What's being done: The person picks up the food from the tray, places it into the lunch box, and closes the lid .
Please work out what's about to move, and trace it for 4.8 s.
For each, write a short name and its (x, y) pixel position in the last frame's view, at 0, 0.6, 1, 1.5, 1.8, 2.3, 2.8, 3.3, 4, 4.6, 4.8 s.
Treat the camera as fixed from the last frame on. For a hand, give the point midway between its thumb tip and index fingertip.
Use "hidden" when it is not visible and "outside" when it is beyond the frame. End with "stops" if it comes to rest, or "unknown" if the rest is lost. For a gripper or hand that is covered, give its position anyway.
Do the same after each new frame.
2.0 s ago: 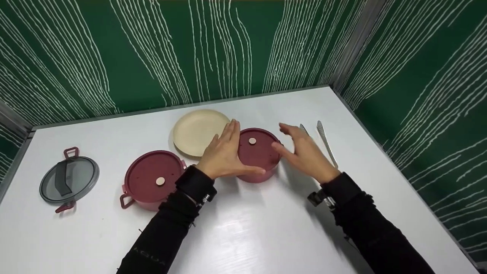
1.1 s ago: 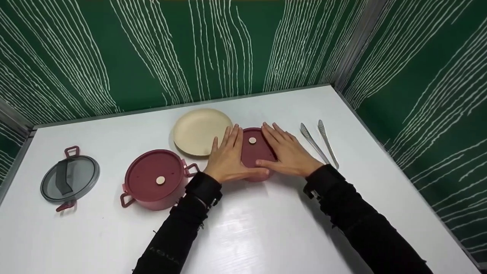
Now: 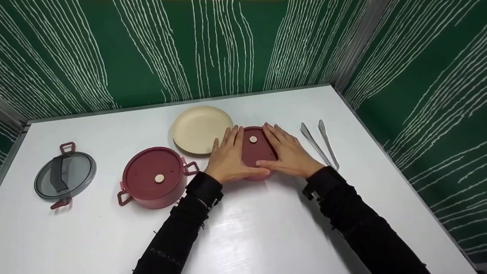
red lunch box tier with white knob: (256, 151) (256, 151) (257, 152) (257, 153) (257, 151) (222, 144) (169, 148) (143, 157) (144, 163) stops
red lunch box tier with white knob: (154, 177) (154, 177) (154, 177) (154, 177) (154, 177) (154, 177) (154, 177) (154, 177) (154, 177) (154, 177) (142, 208)
left hand: (263, 147) (258, 150) (255, 156) (258, 156) (257, 155) (221, 148) (168, 153) (141, 163) (142, 169) (143, 170) (144, 175)
right hand: (270, 142) (279, 145) (279, 153) (281, 155) (281, 153) (250, 145) (200, 147) (175, 153) (175, 159) (179, 161) (179, 162)

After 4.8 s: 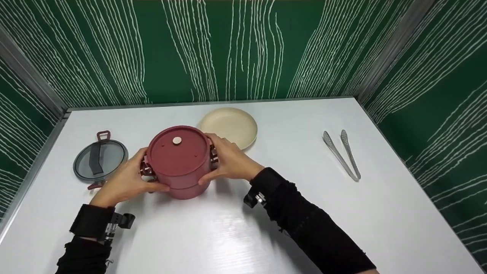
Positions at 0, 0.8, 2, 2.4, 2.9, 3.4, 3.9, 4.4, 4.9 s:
red lunch box tier with white knob: (179, 155) (203, 162) (245, 165) stops
red lunch box tier with white knob: (184, 193) (207, 200) (243, 203) stops
left hand: (175, 166) (198, 177) (238, 177) (228, 154) (226, 134) (226, 142) (230, 146) stops
right hand: (209, 157) (234, 168) (274, 172) (288, 152) (281, 132) (277, 137) (277, 143) stops

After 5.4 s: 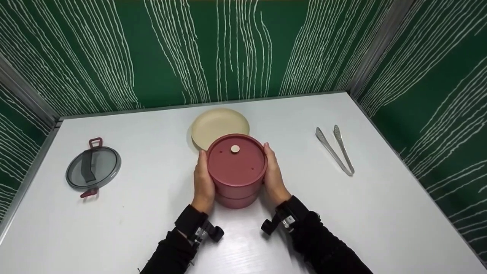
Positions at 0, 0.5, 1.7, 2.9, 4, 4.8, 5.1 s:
left hand: (220, 148) (221, 146) (211, 190) (213, 186) (216, 185) (211, 177) (181, 160)
right hand: (267, 144) (266, 149) (281, 178) (278, 177) (276, 176) (276, 170) (276, 159)

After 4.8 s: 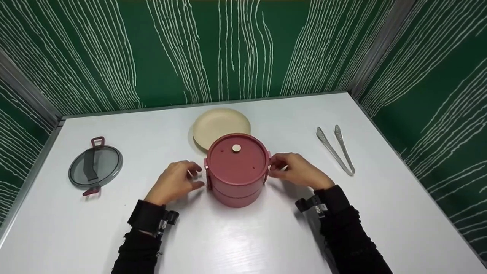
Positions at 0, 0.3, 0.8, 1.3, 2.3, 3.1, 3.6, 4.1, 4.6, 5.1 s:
transparent gray lid with handle and red clasps: (95, 167) (95, 167) (95, 167) (100, 165) (116, 150) (179, 131) (216, 139) (237, 150) (241, 155) (240, 157)
left hand: (212, 176) (182, 159) (107, 149) (99, 163) (118, 150) (178, 122) (215, 129) (241, 139) (247, 144) (247, 144)
right hand: (277, 170) (277, 158) (280, 153) (281, 152) (282, 151) (285, 150) (285, 149) (284, 151) (284, 152) (287, 148)

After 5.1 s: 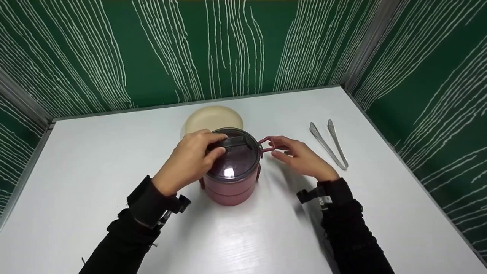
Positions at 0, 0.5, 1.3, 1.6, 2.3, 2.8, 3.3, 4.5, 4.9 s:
left hand: (236, 141) (201, 136) (203, 157) (205, 159) (192, 139) (196, 125) (204, 125) (218, 119) (216, 120)
right hand: (279, 144) (276, 128) (274, 144) (273, 146) (270, 134) (266, 120) (256, 124) (246, 122) (246, 123)

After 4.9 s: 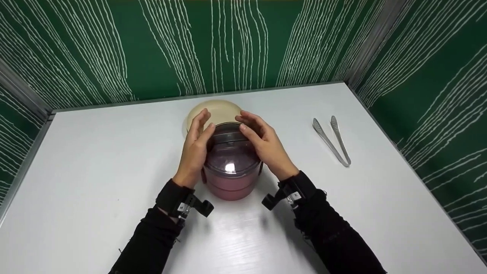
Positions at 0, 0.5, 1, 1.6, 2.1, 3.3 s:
left hand: (220, 115) (209, 126) (209, 135) (216, 142) stops
right hand: (250, 117) (261, 124) (263, 130) stops

